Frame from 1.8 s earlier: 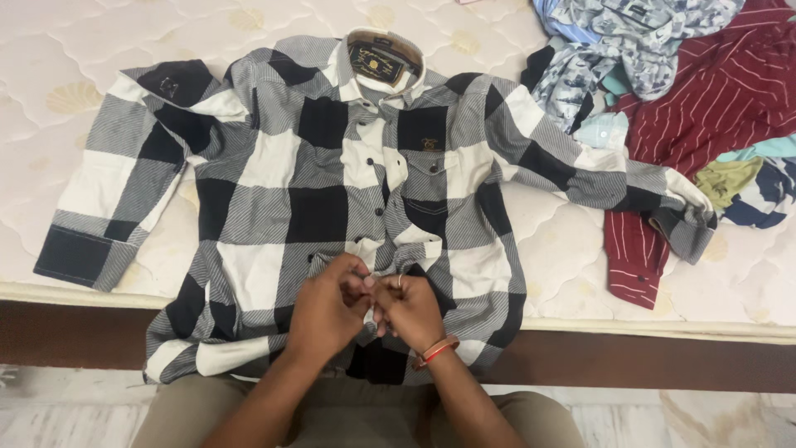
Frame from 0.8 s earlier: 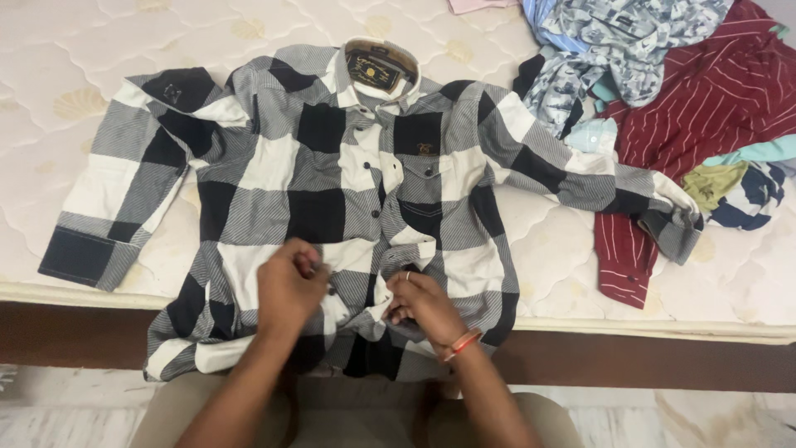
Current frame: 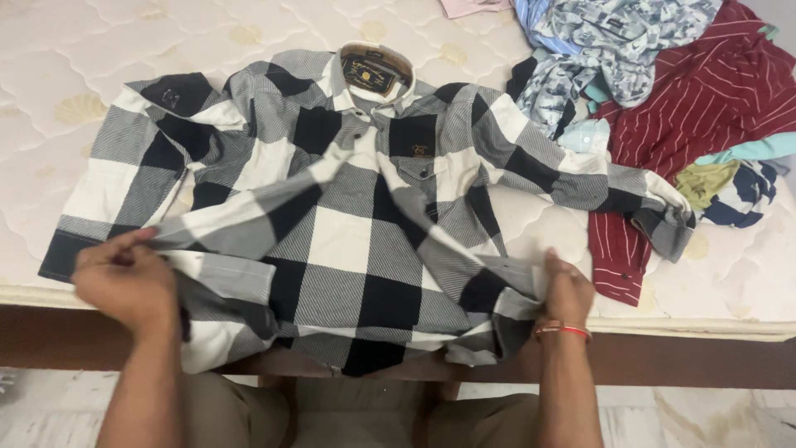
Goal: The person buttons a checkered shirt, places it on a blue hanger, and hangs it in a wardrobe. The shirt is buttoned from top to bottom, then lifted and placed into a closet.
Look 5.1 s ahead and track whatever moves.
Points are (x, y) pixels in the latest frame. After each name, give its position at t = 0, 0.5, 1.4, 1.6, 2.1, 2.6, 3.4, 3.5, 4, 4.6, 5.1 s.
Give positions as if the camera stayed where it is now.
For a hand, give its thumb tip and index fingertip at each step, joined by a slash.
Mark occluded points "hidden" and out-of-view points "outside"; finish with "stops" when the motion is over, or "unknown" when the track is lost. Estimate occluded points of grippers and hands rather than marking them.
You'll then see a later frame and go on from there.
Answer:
black and white checkered shirt: (354, 214) (367, 206) (375, 221) (377, 221) (385, 233) (373, 226) (337, 177) stops
blue plastic hanger: hidden hidden (202, 4) (202, 4) (202, 4) (202, 4) (202, 4) (202, 4) outside (224, 17) (215, 42)
left hand: (133, 255)/(148, 236) (301, 241)/(305, 226) (317, 167)/(286, 134) (339, 187)/(321, 162) (342, 189)/(313, 159) (339, 176)/(323, 172) (200, 93)/(181, 71) (202, 93)/(182, 69) (204, 81)/(182, 50) (206, 84)/(204, 76) (185, 124)/(183, 108)
right hand: (554, 249)/(548, 259) (484, 229)/(491, 228) (485, 160)/(493, 138) (461, 167)/(459, 142) (457, 182)/(477, 162) (410, 156)/(412, 148) (293, 98)/(288, 86) (293, 95)/(289, 84) (309, 118)/(313, 108) (316, 125)/(317, 117) (303, 79)/(312, 88)

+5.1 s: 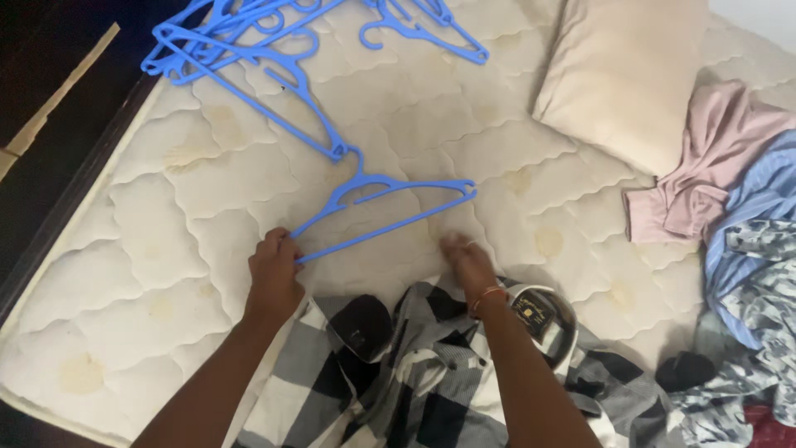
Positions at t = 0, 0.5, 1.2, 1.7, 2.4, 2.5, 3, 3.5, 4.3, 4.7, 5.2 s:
black and white checkered shirt: (448, 380) (448, 380) outside outside outside outside outside outside outside outside outside
blue plastic hanger: (373, 199) (377, 316) outside outside outside outside outside outside outside stops
left hand: (294, 270)/(299, 254) (266, 394)/(276, 374) outside outside outside/(442, 426) outside/(431, 418) outside/(434, 447) outside outside outside outside
right hand: (446, 242)/(446, 236) (493, 321)/(496, 299) outside outside outside outside outside outside outside outside outside

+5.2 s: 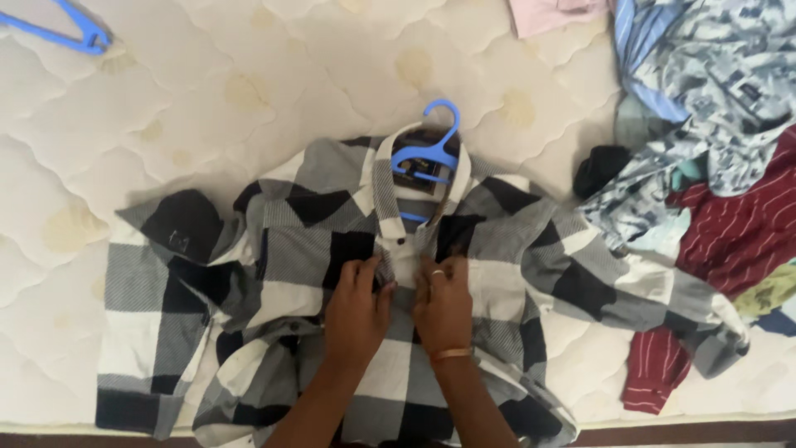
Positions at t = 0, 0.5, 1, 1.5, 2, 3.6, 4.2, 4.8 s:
black and white checkered shirt: (392, 299) (385, 277) (370, 268) (356, 269) (357, 272) (356, 269) (346, 243) (476, 378)
blue plastic hanger: (424, 158) (424, 158) (424, 158) (424, 158) (424, 158) (424, 158) (385, 98) hidden
left hand: (395, 284)/(377, 259) (387, 272)/(371, 235) (345, 236)/(332, 217) (353, 234)/(328, 223) (358, 215)/(349, 195) (320, 179)/(316, 129) (289, 133)/(260, 70) unknown
right hand: (421, 277)/(422, 259) (409, 251)/(415, 233) (394, 223)/(397, 202) (383, 223)/(396, 191) (385, 219)/(395, 203) (393, 203)/(406, 181) (431, 181)/(460, 99) unknown

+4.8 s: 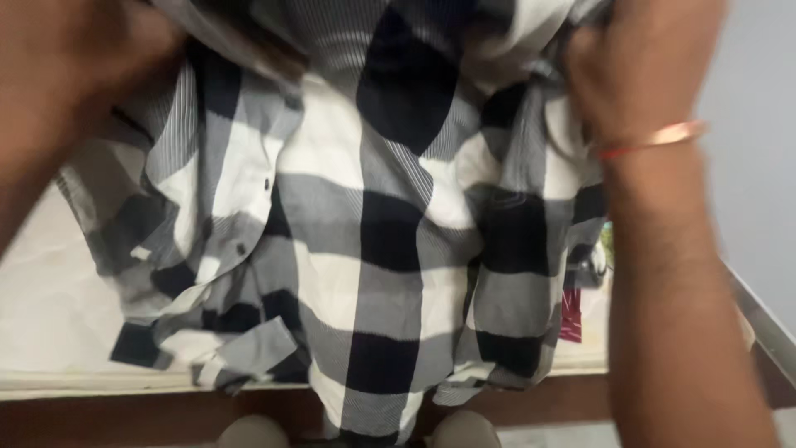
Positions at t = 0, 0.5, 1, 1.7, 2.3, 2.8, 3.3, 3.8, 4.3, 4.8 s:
black and white checkered shirt: (367, 212) (295, 281) (223, 350) (254, 419) (288, 422) (286, 425) (279, 422) (276, 425) (280, 437) (288, 435)
blue plastic hanger: hidden hidden (196, 192) (265, 248) (259, 253) stops

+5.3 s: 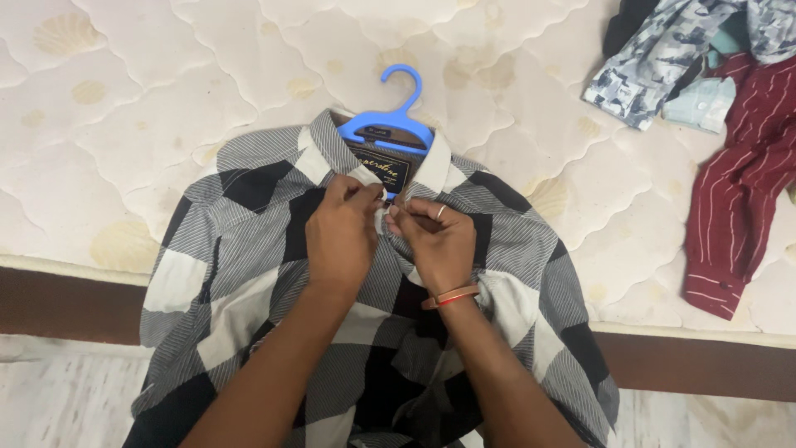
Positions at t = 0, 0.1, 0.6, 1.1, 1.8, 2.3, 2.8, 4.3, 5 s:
left hand: (375, 202)/(379, 188) (376, 202)/(380, 188) (369, 216)/(383, 193) (375, 217)/(388, 192) (399, 205)/(392, 191) (390, 200)/(383, 172) (391, 199)/(369, 162) (392, 193)/(357, 177) (385, 189)/(378, 183)
right hand: (396, 212)/(398, 203) (398, 213)/(399, 202) (395, 211)/(395, 202) (399, 214)/(399, 203) (406, 214)/(400, 202) (402, 214)/(400, 200) (401, 214)/(397, 199) (401, 210)/(400, 198) (382, 250)/(400, 222)

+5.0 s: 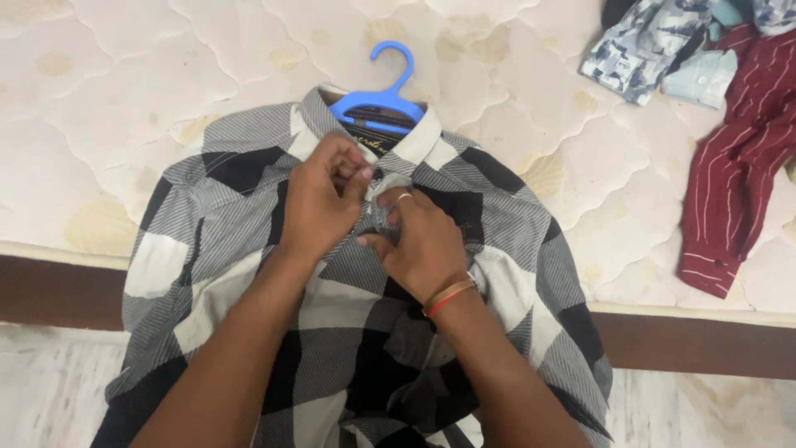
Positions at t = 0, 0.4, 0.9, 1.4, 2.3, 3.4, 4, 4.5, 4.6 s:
black and white checkered shirt: (361, 280) (354, 284) (348, 254) (343, 243) (347, 263) stops
blue plastic hanger: (377, 103) (377, 103) (370, 53) (375, 86) stops
left hand: (368, 174)/(361, 168) (357, 191)/(358, 176) (353, 134)/(355, 128) (345, 198)/(340, 166) (350, 223)/(356, 200) (362, 218)/(365, 209) (360, 209)/(360, 206) stops
right hand: (366, 237)/(384, 208) (380, 226)/(382, 210) (378, 195)/(379, 177) (384, 189)/(381, 172) (381, 205)/(385, 196) (378, 218)/(379, 210) (371, 215)/(375, 206) stops

